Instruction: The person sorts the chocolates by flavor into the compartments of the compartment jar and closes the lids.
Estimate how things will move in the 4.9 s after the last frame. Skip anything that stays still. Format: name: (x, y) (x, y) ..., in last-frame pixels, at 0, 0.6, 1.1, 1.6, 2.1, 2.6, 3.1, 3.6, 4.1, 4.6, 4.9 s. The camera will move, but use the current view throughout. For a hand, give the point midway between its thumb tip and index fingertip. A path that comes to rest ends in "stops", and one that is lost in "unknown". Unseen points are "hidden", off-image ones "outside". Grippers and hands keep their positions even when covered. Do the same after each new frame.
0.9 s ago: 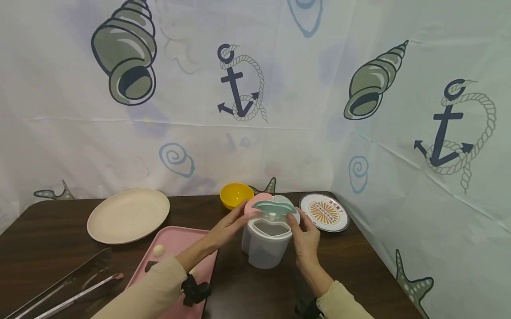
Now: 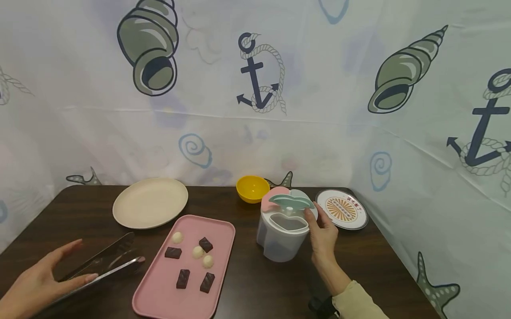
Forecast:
metal tongs: (94, 271) (95, 269) (143, 281) (150, 286) (149, 282) (165, 255) (247, 220) (266, 221) (265, 223) (259, 224) (213, 242)
dark chocolate piece: (183, 279) (183, 279) (183, 279) (183, 279) (180, 273) (217, 254) (254, 235) (290, 216) (290, 219) hidden hidden
left hand: (84, 252) (81, 274) (129, 286) (136, 291) (135, 287) (151, 261) (230, 225) (250, 225) (248, 227) (242, 228) (201, 251)

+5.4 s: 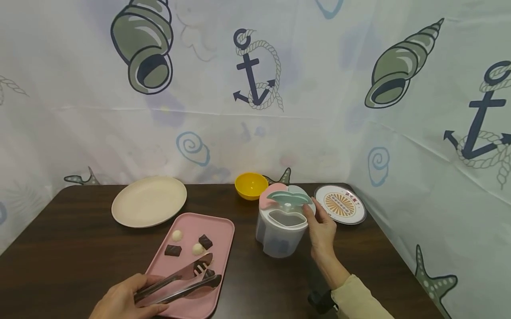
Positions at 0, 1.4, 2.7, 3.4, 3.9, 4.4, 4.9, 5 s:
metal tongs: (176, 286) (173, 277) (266, 216) (186, 235) (144, 252) (150, 252) stops
left hand: (158, 293) (158, 285) (249, 223) (172, 241) (129, 258) (136, 257) stops

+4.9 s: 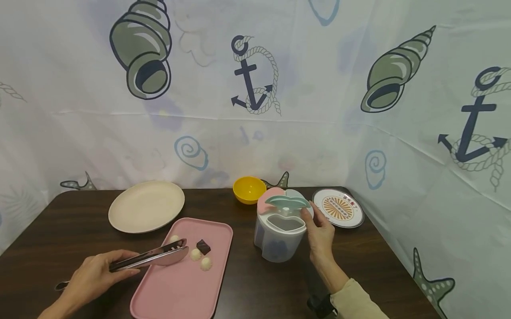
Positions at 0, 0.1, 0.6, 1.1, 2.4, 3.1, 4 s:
metal tongs: (146, 258) (147, 257) (150, 254) (208, 219) (241, 218) (179, 237) (182, 240)
left hand: (134, 263) (134, 263) (137, 261) (195, 229) (226, 224) (168, 242) (170, 243)

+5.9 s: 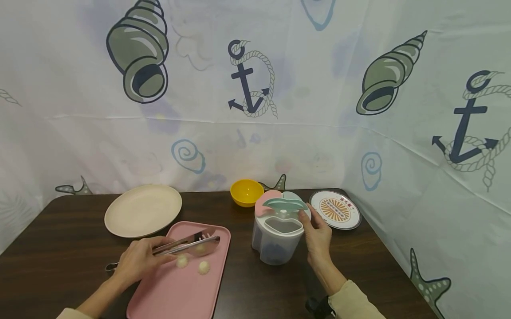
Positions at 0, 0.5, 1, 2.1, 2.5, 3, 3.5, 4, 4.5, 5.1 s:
metal tongs: (180, 245) (182, 236) (240, 220) (265, 223) (255, 224) (157, 237) (113, 261) (90, 279) (89, 284) (89, 284)
left hand: (171, 249) (171, 241) (224, 226) (249, 228) (237, 230) (145, 244) (94, 267) (72, 286) (83, 268) (244, 202)

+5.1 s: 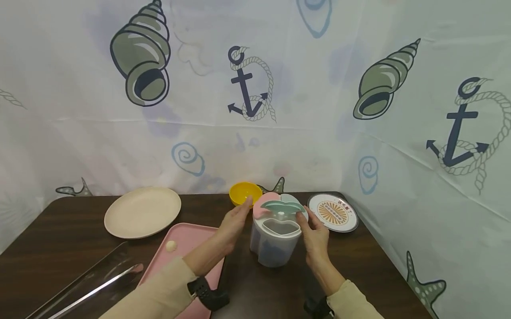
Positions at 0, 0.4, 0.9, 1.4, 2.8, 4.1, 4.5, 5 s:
left hand: (243, 204) (254, 202) (255, 210) (254, 214) (255, 222) stops
right hand: (295, 210) (296, 210) (296, 215) (295, 218) (289, 223) (289, 224) (288, 227) (288, 230)

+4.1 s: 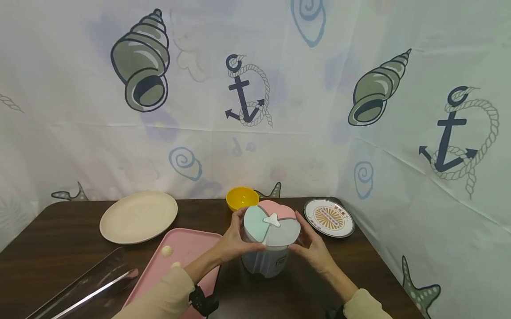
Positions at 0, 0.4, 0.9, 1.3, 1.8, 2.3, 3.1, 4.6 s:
metal tongs: (85, 286) (85, 286) (85, 286) (85, 286) (85, 286) (85, 286) (85, 286) (95, 274)
left hand: (250, 225) (249, 226) (248, 226) (250, 224) (249, 223) (247, 223) (181, 229) (78, 285)

